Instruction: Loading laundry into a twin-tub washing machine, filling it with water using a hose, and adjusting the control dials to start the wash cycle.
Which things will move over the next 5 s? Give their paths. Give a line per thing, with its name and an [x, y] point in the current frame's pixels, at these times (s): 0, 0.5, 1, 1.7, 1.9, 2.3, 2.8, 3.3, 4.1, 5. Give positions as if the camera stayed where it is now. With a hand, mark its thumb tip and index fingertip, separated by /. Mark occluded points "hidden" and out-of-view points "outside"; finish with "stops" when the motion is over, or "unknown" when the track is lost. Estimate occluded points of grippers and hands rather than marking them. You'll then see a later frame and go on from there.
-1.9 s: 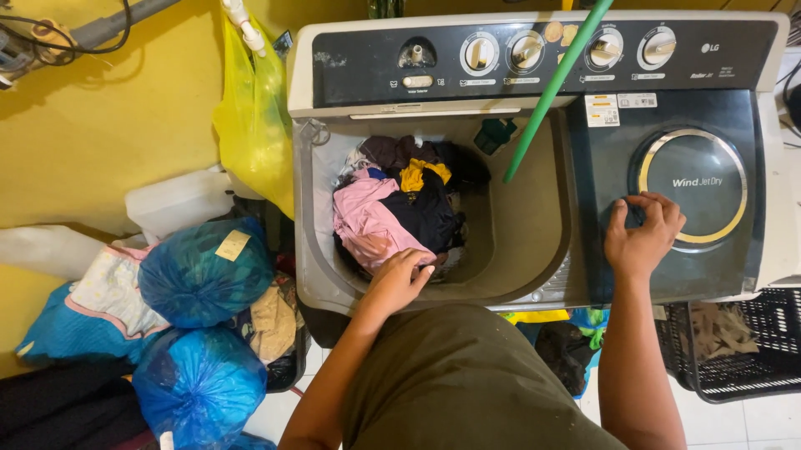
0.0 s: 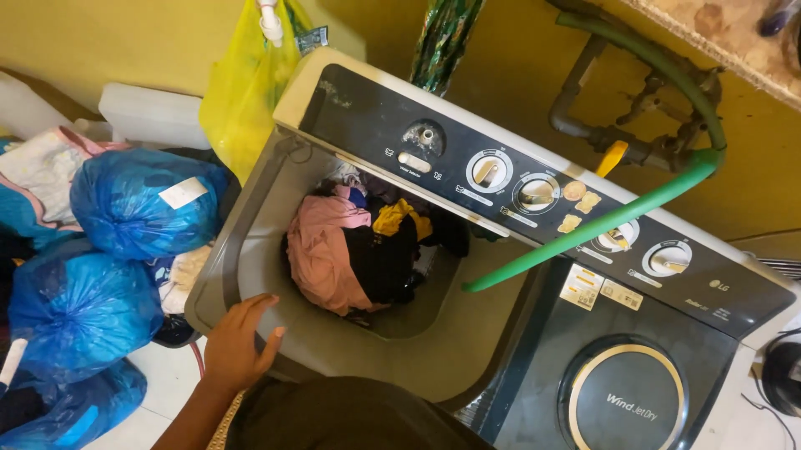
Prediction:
left hand: [279, 328]/[275, 300] [277, 323]/[273, 295] [278, 328]/[273, 299] [271, 348]/[275, 322] [271, 348]/[277, 319] [273, 343]/[275, 317] [266, 344]/[270, 317] stops

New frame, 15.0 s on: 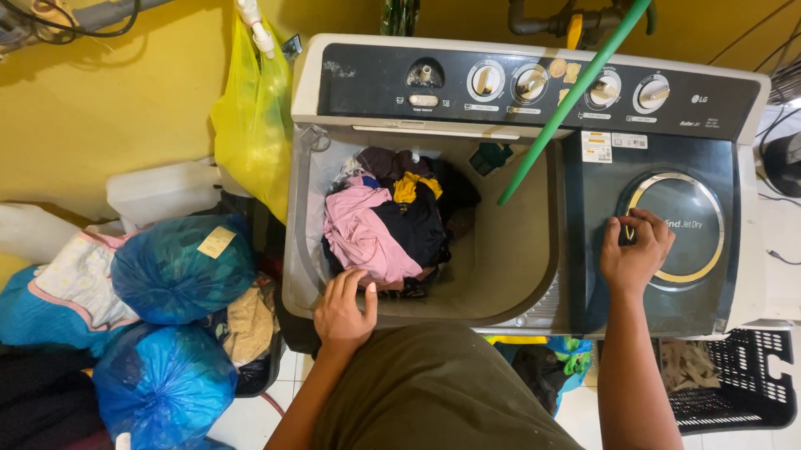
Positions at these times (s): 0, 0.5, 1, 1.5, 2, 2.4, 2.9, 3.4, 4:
green water hose: [569, 100] [569, 100] [569, 100] [569, 100] [569, 100] [569, 100] [569, 100] [588, 78] [497, 142]
right hand: [619, 219]/[620, 223] [619, 219]/[622, 223] [618, 218]/[621, 222] [616, 222]/[622, 223] [598, 89]/[616, 81] [559, 39]/[596, 54] [582, 38]/[584, 27] [508, 166]/[511, 178] [476, 141]/[463, 163]

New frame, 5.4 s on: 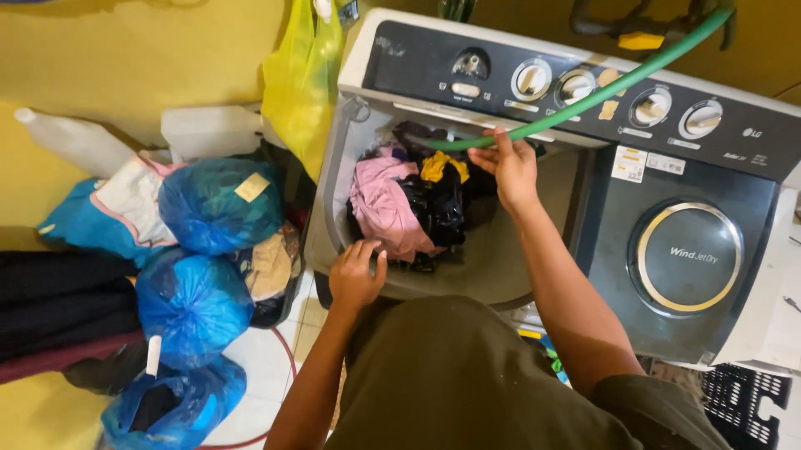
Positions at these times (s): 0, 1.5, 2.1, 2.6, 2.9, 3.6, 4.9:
green water hose: [595, 98] [584, 109] stops
right hand: [502, 128]/[487, 135] [508, 141]/[492, 157] stops

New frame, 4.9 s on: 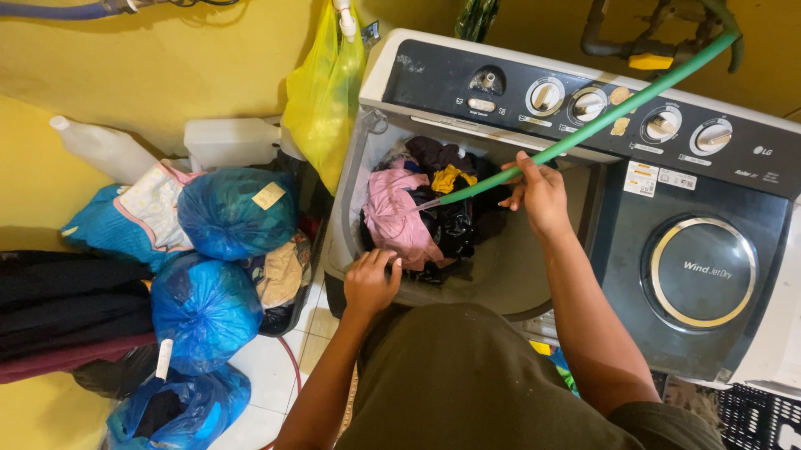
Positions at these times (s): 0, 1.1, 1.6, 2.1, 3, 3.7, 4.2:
green water hose: [595, 124] [595, 125] [595, 125] [595, 124] [595, 124] [595, 123] [610, 120]
right hand: [520, 154]/[504, 168] [520, 155]/[504, 168] [519, 155]/[503, 168] [519, 155]/[504, 167] [520, 155]/[505, 167] [517, 150]/[506, 162] [509, 188]/[521, 180]

